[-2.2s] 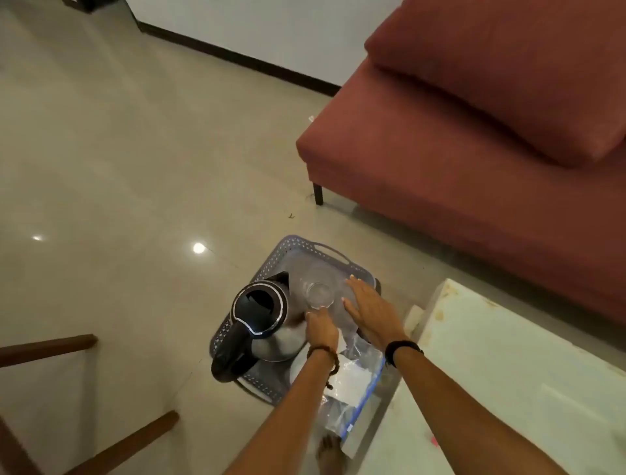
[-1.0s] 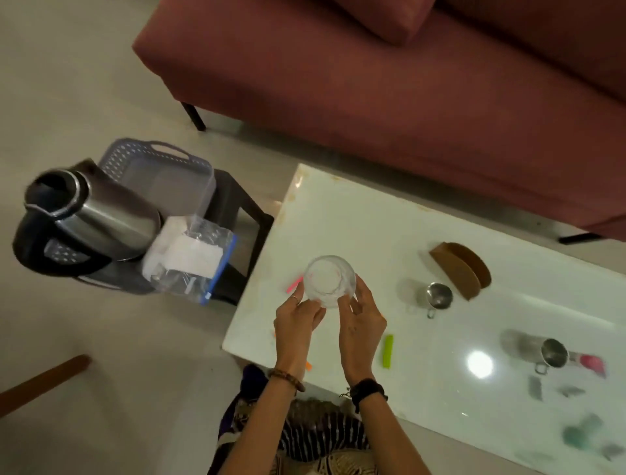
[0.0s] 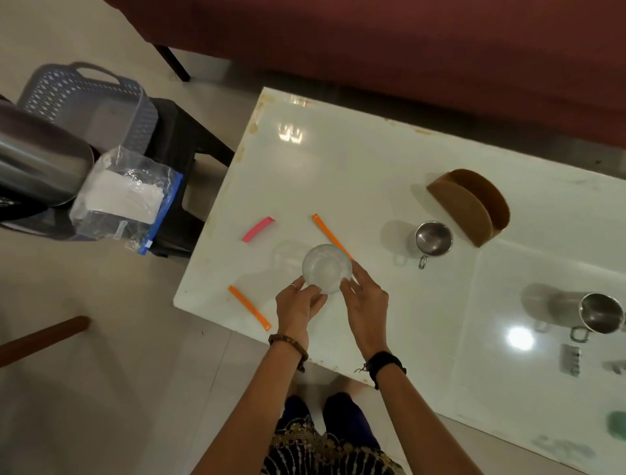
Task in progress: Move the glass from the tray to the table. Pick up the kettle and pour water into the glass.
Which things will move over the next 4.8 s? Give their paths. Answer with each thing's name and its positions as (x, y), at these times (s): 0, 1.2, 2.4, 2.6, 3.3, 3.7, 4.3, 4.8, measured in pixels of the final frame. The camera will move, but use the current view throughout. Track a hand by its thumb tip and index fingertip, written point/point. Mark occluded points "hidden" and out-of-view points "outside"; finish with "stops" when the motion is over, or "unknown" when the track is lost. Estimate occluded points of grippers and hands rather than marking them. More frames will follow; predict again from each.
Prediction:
clear drinking glass: (326, 268) (334, 259) stops
steel electric kettle with black handle: (34, 162) (34, 142) (64, 190) (206, 234) (374, 350) (376, 342) (376, 348) (379, 353)
left hand: (321, 289)/(309, 278) outside (85, 274)/(95, 269) (190, 294)/(196, 287) (331, 289)/(311, 241) (328, 288)/(311, 240) (320, 286)/(312, 242) (326, 288)/(310, 242)
right hand: (343, 280)/(347, 260) outside outside (74, 347)/(103, 397) (355, 383)/(380, 452) (358, 356)/(374, 412) (343, 347)/(361, 384) (342, 348)/(360, 386)

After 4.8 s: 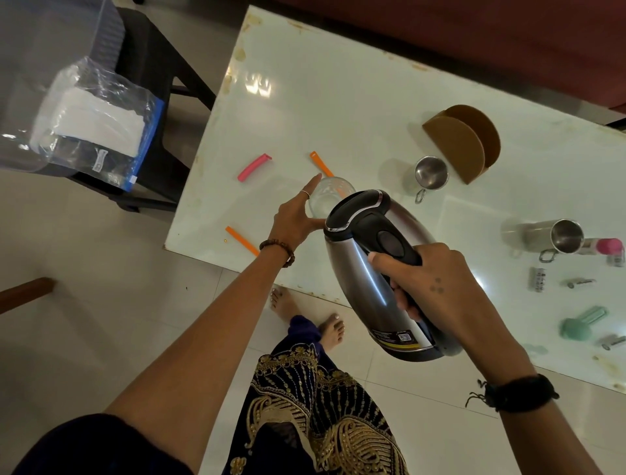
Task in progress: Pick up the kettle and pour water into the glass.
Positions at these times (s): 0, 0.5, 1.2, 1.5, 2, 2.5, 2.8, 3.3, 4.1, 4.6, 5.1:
right hand: (373, 254)/(391, 287) (377, 253)/(396, 288) (375, 256)/(395, 293) (373, 253)/(393, 288) (371, 251)/(390, 284) (375, 252)/(393, 281) (373, 252)/(391, 283) (373, 251)/(392, 285) (369, 249)/(386, 278) (365, 242)/(385, 283) (370, 244)/(391, 277)

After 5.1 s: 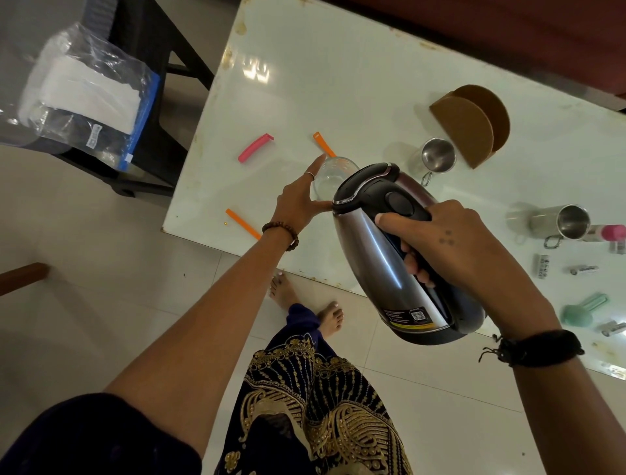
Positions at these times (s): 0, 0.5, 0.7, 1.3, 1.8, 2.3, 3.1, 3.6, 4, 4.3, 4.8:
steel electric kettle with black handle: (404, 254) (406, 251) (405, 252) (407, 253) (414, 252) (410, 250) (393, 257) (387, 266) (385, 268) (344, 262) outside
left hand: (337, 201)/(319, 154) (339, 201)/(319, 155) (338, 202)/(319, 154) (337, 201)/(319, 155) (338, 203)/(319, 156) (335, 201)/(321, 156) (332, 201)/(319, 156) (339, 203)/(321, 157) (339, 202)/(320, 156) (309, 187)/(295, 145) outside
right hand: (381, 222)/(403, 256) (383, 222)/(403, 256) (380, 222)/(402, 254) (381, 223)/(401, 253) (382, 216)/(406, 245) (377, 214)/(401, 239) (371, 220)/(390, 249) (379, 234)/(396, 268) (391, 263)/(405, 302) (359, 292)/(372, 336) outside

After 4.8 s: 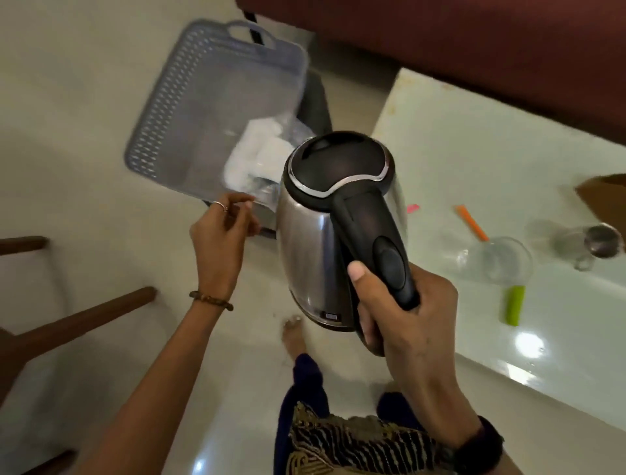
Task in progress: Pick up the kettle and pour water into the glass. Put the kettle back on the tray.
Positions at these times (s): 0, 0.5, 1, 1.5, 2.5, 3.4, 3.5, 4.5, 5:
clear drinking glass: (496, 261) (496, 261) (496, 261) (496, 261) (496, 261) (571, 258) (618, 254) outside outside
steel electric kettle with black handle: (340, 227) (209, 83) (225, 96) (224, 103) (167, 120) stops
left hand: (246, 202)/(252, 201) (136, 164)/(128, 149) (133, 152)/(141, 156) (148, 175)/(132, 160) (495, 299)/(477, 241) (596, 286)/(615, 222) outside outside outside
right hand: (356, 271)/(370, 322) (99, 67)/(110, 103) (102, 111)/(115, 107) (115, 150)/(135, 134) (522, 304)/(546, 284) (587, 278)/outside outside outside outside

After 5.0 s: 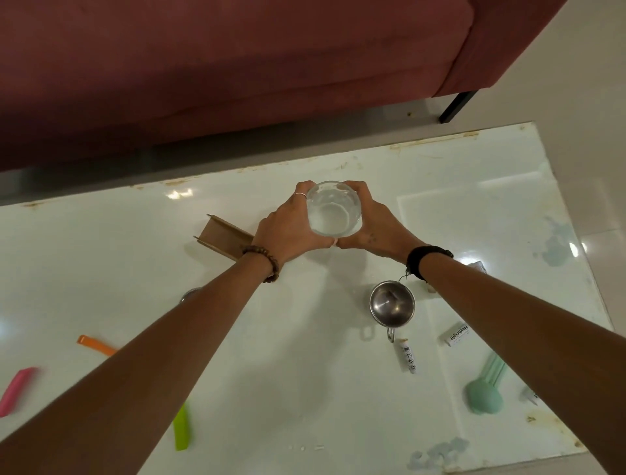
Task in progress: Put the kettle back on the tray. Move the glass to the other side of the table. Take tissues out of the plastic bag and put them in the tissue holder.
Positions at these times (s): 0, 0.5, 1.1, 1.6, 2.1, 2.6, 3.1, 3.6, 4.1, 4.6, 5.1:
left hand: (341, 236)/(317, 185) (232, 296)/(226, 266) outside outside outside outside outside outside outside outside outside
right hand: (330, 245)/(339, 187) (256, 320)/(235, 269) outside outside outside outside outside outside outside outside outside

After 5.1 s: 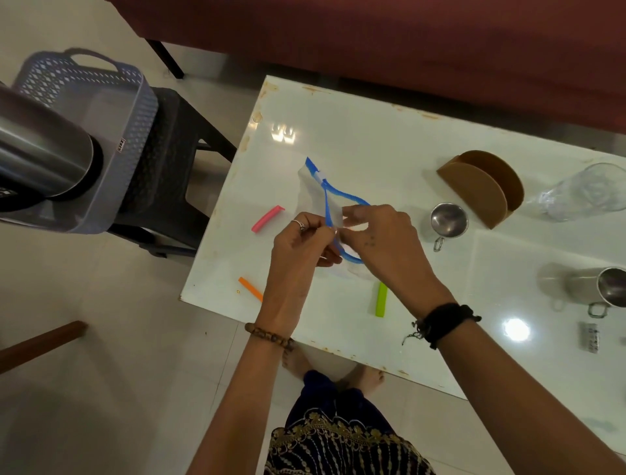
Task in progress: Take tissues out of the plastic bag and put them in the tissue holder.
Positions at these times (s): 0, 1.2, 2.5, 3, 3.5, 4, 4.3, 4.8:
clear plastic bag with blue zipper: (335, 220) (297, 256) (302, 251) stops
white paper tissues: hidden (407, 237) (356, 279) (382, 269) (382, 272) (351, 272) (345, 272) (360, 267)
left hand: (327, 225)/(335, 228) (263, 258)/(241, 249) (346, 244)/(360, 213) (336, 239)/(350, 212) (346, 250)/(363, 244) (324, 230)/(348, 211) (316, 222)/(351, 211) (349, 224)/(364, 201)
right hand: (339, 223)/(339, 212) (425, 241)/(413, 225) (407, 245)/(391, 248) (413, 239)/(424, 258) (413, 244)/(396, 225) (398, 303)/(359, 279) (404, 299)/(358, 278) (386, 273)/(377, 246)

